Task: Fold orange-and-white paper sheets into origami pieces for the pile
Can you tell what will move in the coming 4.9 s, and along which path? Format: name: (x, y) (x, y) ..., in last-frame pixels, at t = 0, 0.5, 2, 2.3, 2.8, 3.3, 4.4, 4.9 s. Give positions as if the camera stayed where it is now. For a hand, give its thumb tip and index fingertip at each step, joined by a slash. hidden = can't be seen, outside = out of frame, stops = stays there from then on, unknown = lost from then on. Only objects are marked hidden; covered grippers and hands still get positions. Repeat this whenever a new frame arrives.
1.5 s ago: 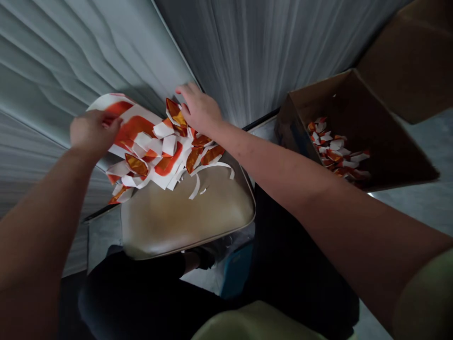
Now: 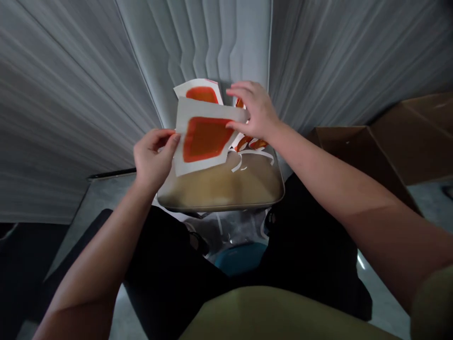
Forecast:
orange-and-white paper sheet: (205, 138) (220, 190) (209, 184) (204, 183) (206, 182) (207, 183) (210, 182) (206, 182)
left hand: (176, 137)/(176, 136) (205, 216)/(202, 202) (209, 217)/(209, 201) (201, 200)/(201, 202) (195, 187)/(191, 197) (196, 186)/(196, 191) stops
right hand: (224, 126)/(221, 95) (234, 186)/(214, 183) (224, 190)/(223, 192) (212, 188)/(216, 191) (213, 179)/(217, 181) (215, 175)/(213, 171) (221, 168)/(220, 166) (218, 189)/(209, 182)

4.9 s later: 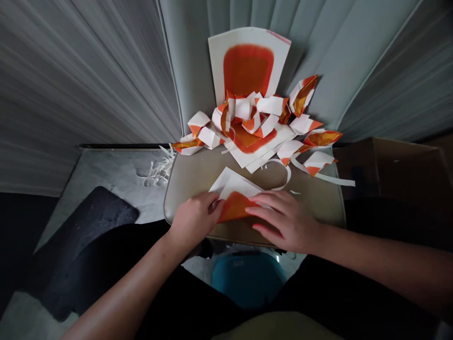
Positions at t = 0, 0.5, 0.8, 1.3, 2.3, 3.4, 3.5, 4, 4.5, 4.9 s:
left hand: (221, 202)/(217, 210) (220, 198)/(218, 199) (219, 198)/(216, 195) (219, 197)/(215, 195) (224, 197)/(227, 188) (232, 207)/(233, 192) (232, 206)/(233, 192) (232, 206)/(233, 189) stops
right hand: (257, 220)/(247, 208) (255, 213)/(246, 208) (255, 217)/(245, 207) (253, 232)/(245, 217) stops

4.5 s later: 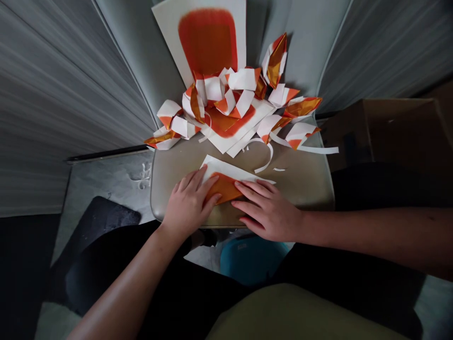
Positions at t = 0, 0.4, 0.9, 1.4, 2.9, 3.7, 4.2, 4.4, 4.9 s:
left hand: (217, 193)/(217, 177) (217, 194)/(215, 176) (217, 194)/(215, 177) (217, 193)/(215, 176) (218, 193)/(214, 176) (217, 193)/(214, 176) (219, 198)/(228, 183) (228, 207)/(240, 192) (227, 215)/(222, 188)
right hand: (241, 217)/(232, 202) (240, 219)/(232, 202) (240, 222)/(234, 201) (241, 225)/(238, 199) (242, 225)/(240, 196) (243, 225)/(244, 193) (242, 221)/(243, 190) stops

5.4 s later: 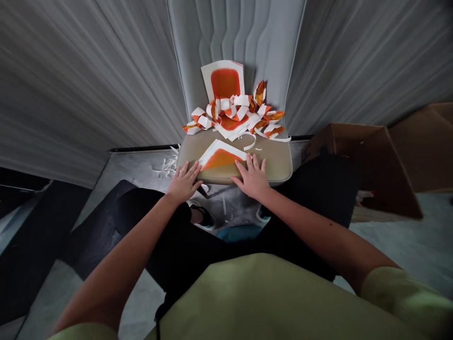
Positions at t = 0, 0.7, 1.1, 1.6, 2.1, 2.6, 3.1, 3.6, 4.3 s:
orange-and-white paper sheet: (221, 158) (221, 156) (222, 157) (222, 156) (211, 177) (208, 174) (207, 166) (228, 141) (235, 134)
left hand: (201, 181)/(200, 166) (236, 177)/(232, 164) (223, 177)/(221, 165) (212, 179)/(205, 165) (203, 164)/(203, 161) (193, 169)/(192, 171) (206, 179)/(200, 190) (221, 151)/(215, 161) (219, 152)/(214, 169)
right hand: (232, 178)/(236, 161) (237, 171)/(237, 155) (242, 169)/(247, 156) (247, 168)/(259, 156) (227, 171)/(223, 162) (226, 174)/(222, 168) (229, 164)/(226, 156) (239, 143)/(239, 144) (247, 137)/(249, 142)

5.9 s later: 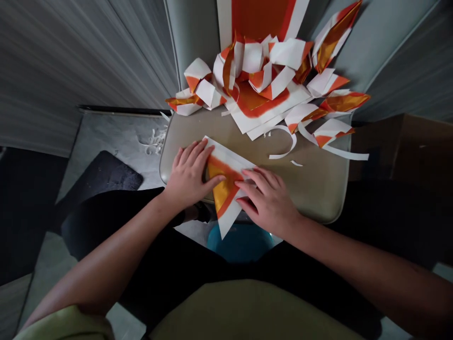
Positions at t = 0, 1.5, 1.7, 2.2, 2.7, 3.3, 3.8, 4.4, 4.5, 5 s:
orange-and-white paper sheet: (226, 181) (238, 183) (238, 181) (238, 183) stops
left hand: (223, 176)/(212, 148) (223, 169)/(226, 156) (225, 170)/(227, 155) (227, 169)/(225, 157) (229, 170)/(227, 158) (227, 171)/(228, 164) (224, 175)/(228, 171) (225, 186)/(229, 175) (226, 186)/(229, 175) (223, 186)/(222, 175)
right hand: (240, 197)/(236, 184) (248, 181)/(244, 171) (245, 180)/(246, 171) (247, 180)/(247, 171) (247, 180)/(247, 171) (248, 181)/(243, 172) (248, 183)/(238, 171) (248, 181)/(242, 170) stops

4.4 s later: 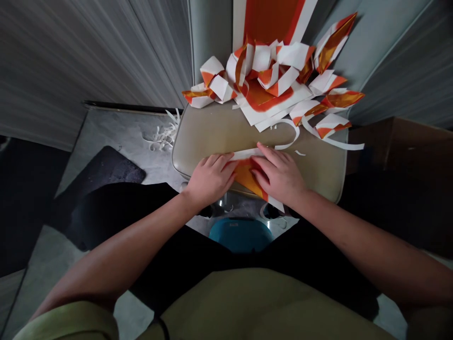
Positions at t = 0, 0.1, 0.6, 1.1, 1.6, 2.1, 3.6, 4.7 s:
left hand: (234, 172)/(237, 163) (234, 173)/(237, 163) (232, 173)/(230, 163) (248, 176)/(248, 158) (237, 174)/(239, 156) (215, 172)/(211, 156) (210, 163)/(212, 155) (233, 167)/(233, 162)

